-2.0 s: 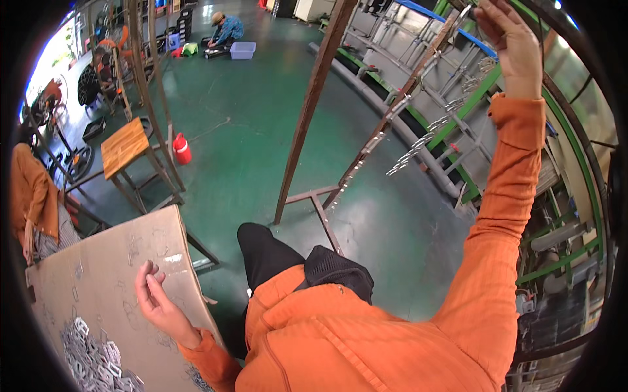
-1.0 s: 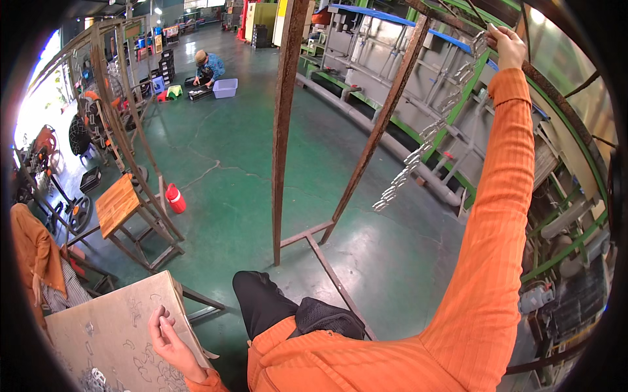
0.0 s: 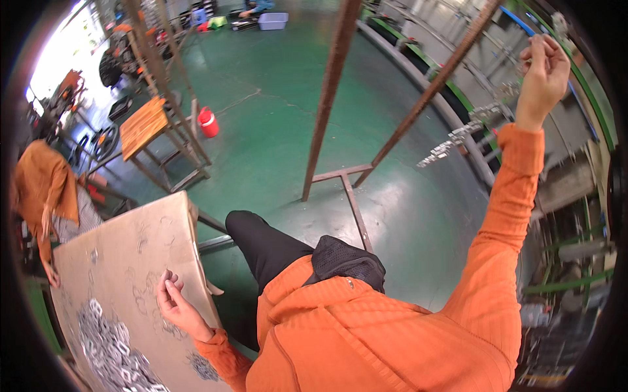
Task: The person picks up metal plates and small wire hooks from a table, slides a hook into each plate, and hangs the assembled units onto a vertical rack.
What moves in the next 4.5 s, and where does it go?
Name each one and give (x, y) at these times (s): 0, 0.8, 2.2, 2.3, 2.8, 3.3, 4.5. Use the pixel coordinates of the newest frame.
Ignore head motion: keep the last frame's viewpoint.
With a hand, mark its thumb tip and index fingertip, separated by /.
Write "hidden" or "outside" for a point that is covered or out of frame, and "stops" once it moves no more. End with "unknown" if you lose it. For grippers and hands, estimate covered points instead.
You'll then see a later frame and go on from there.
loose pile of wire hooks: (152, 299) (152, 299) (179, 311) (176, 317) (181, 321) (166, 304) (161, 301)
left hand: (167, 283)/(166, 272) (222, 358)/(222, 351) (219, 349)/(218, 346) (219, 347)/(220, 345) (218, 344)/(218, 344) (215, 343)/(217, 343) (197, 361)/(190, 384)
right hand: (537, 37)/(543, 35) (173, 262)/(171, 262) (157, 301)/(143, 299) (165, 303)/(157, 306) (182, 324)/(179, 335) (185, 321)/(176, 326) (201, 315)/(188, 319)

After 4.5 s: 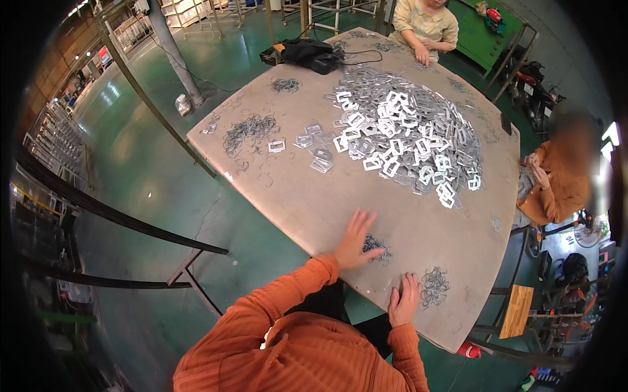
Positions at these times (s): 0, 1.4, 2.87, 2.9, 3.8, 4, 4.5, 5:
tangled bunch of wire hooks: (285, 85) (295, 87) (449, 211) (455, 221) (469, 247) (467, 244) (461, 244) (461, 247)
left hand: (379, 251)/(373, 215) (300, 93)/(296, 86) (457, 198)/(455, 206) (466, 210)/(463, 217) (374, 189)/(377, 188) (335, 213)/(340, 211) stops
right hand: (395, 290)/(404, 277) (398, 300)/(405, 284) (389, 292)/(397, 280) (388, 292)/(397, 280) (426, 273)/(441, 265) (459, 247)/(475, 243) (473, 242)/(476, 233) (458, 274)/(457, 271)

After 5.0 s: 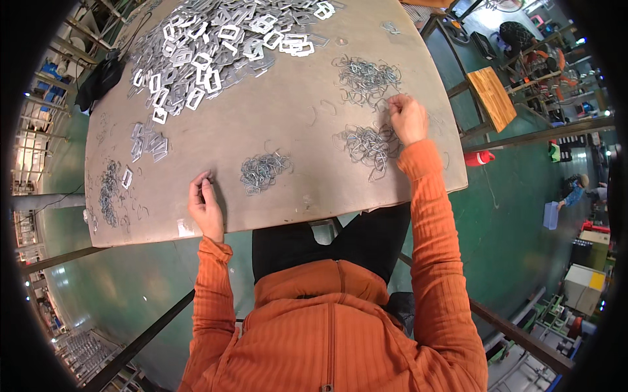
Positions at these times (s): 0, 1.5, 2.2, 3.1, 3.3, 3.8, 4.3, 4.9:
small dense pile of dark hooks: (263, 171) (263, 171) (263, 171) (272, 172) (251, 175) (231, 182) (230, 181) (226, 182)
left hand: (205, 180)/(208, 173) (248, 87)/(241, 63) (258, 141)/(262, 133) (296, 176)/(303, 159) (262, 189)/(267, 175) (227, 186)/(216, 157) (232, 189)/(230, 168) (202, 163)/(205, 153)
right hand: (392, 106)/(388, 103) (371, 138)/(370, 135) (361, 166)/(359, 161) (286, 110)/(280, 108) (275, 132)/(275, 129) (309, 114)/(314, 110) (321, 117)/(325, 115) (313, 155)/(312, 151)

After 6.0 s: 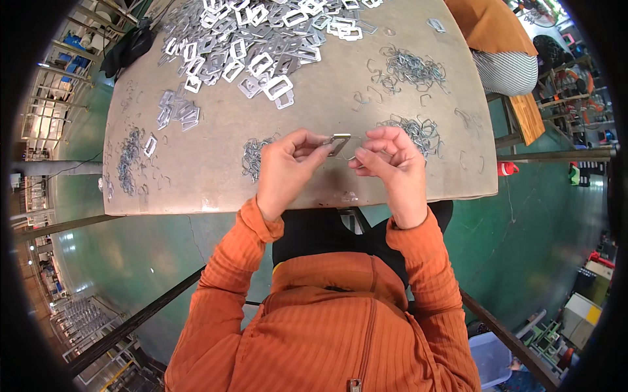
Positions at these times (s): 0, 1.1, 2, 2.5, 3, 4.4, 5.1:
slotted metal plate: (338, 144) (358, 144) (316, 126) (317, 129) (340, 125) (321, 192) hidden
slotted metal plate: (278, 86) (295, 89) (307, 109) (310, 110) (339, 112) (344, 171) hidden
slotted metal plate: hidden hidden hidden hidden hidden (307, 124) (376, 212)
small wire hook: (353, 158) (362, 146) (312, 121) (315, 122) hidden hidden hidden
small wire hook: hidden hidden (356, 110) (347, 86) (350, 98) (349, 167) (388, 213)
left hand: (327, 148)/(326, 140) (288, 92)/(284, 85) (294, 116)/(291, 102) (297, 117)/(293, 109) (330, 122)/(325, 112) (291, 129)/(288, 92) (339, 223)/(358, 206)
right hand: (361, 151)/(368, 134) (363, 151)/(373, 147) (357, 116)/(362, 111) (346, 92)/(353, 90) (355, 104)/(372, 100) (349, 175)/(367, 180) (397, 213)/(410, 210)

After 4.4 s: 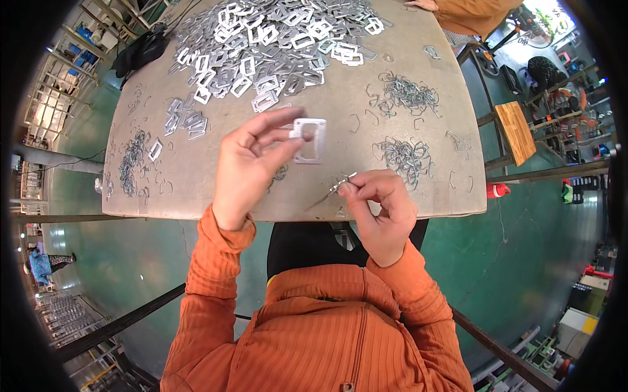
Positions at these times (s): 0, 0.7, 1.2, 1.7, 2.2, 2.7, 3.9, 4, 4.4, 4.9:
loose pile of wire hooks: (404, 159) (404, 159) (404, 159) (404, 159) (404, 159) (404, 159) (404, 159) (404, 159) (405, 153) (392, 150)
slotted metal plate: (309, 140) (369, 218) (373, 252) (368, 244) (363, 250) (371, 254) hidden hidden hidden hidden
slotted metal plate: (287, 114) (287, 114) (287, 114) (287, 114) (287, 114) (287, 114) (384, 236) (382, 240) (371, 237) (368, 237)
small wire hook: (345, 179) (379, 221) hidden hidden hidden hidden hidden hidden hidden hidden
small wire hook: hidden hidden (374, 115) (376, 159) (375, 250) (385, 256) (379, 251) hidden hidden hidden
left hand: (295, 143)/(295, 110) (335, 227)/(353, 210) (358, 252)/(371, 245) (356, 245)/(365, 238) (358, 252)/(362, 232) (319, 157)/(309, 147) (370, 238)/(376, 226) (369, 242)/(377, 235) (363, 239)/(372, 233) (360, 240)/(366, 234)
right hand: (345, 187)/(361, 191) (387, 222)/(399, 218) (379, 121)/(378, 117) (367, 167)/(372, 168) (381, 251)/(393, 248) (382, 264)/(394, 271) (380, 256)/(389, 259) (388, 254)/(398, 252) (388, 171)/(401, 155) (363, 183)/(367, 167)

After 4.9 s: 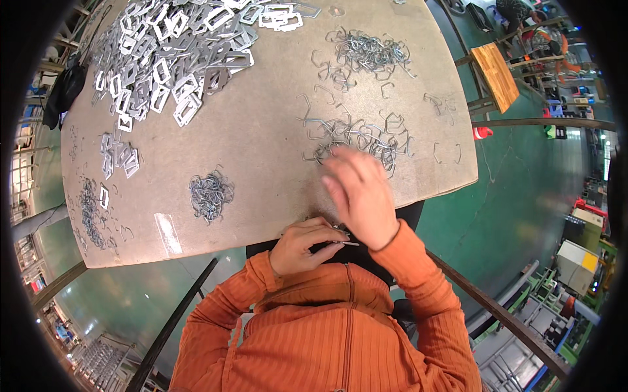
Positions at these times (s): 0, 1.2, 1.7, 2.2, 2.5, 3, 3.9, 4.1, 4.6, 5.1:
loose pile of wire hooks: (358, 143) (361, 159) (361, 159) (361, 159) (361, 159) (361, 159) (361, 159) (361, 159) (362, 147) (351, 156)
slotted metal plate: (345, 243) (346, 245) (348, 239) (348, 252) (354, 271) (353, 267) hidden hidden hidden hidden
slotted metal plate: hidden hidden hidden hidden hidden (165, 119) (354, 245) (357, 252) (346, 242) (345, 244)
small wire hook: hidden (332, 123) (368, 226) (361, 244) (372, 268) (360, 264) (359, 258) hidden hidden hidden
left hand: (337, 246)/(342, 240) (336, 247)/(343, 241) (337, 241)/(340, 231) (343, 254)/(344, 247) (240, 152)/(234, 138) (178, 123)/(173, 120) (340, 259)/(339, 253) (344, 260)/(346, 253) (334, 245)/(338, 238) (331, 248)/(336, 240)
right hand: (327, 186)/(330, 165) (341, 119)/(343, 114) (375, 216)/(385, 194) (363, 252)/(378, 244) (369, 272)/(388, 277) (362, 266)/(378, 271) (361, 261)/(373, 266) (367, 256)/(378, 254) (358, 170)/(365, 152) (399, 102)/(399, 102)

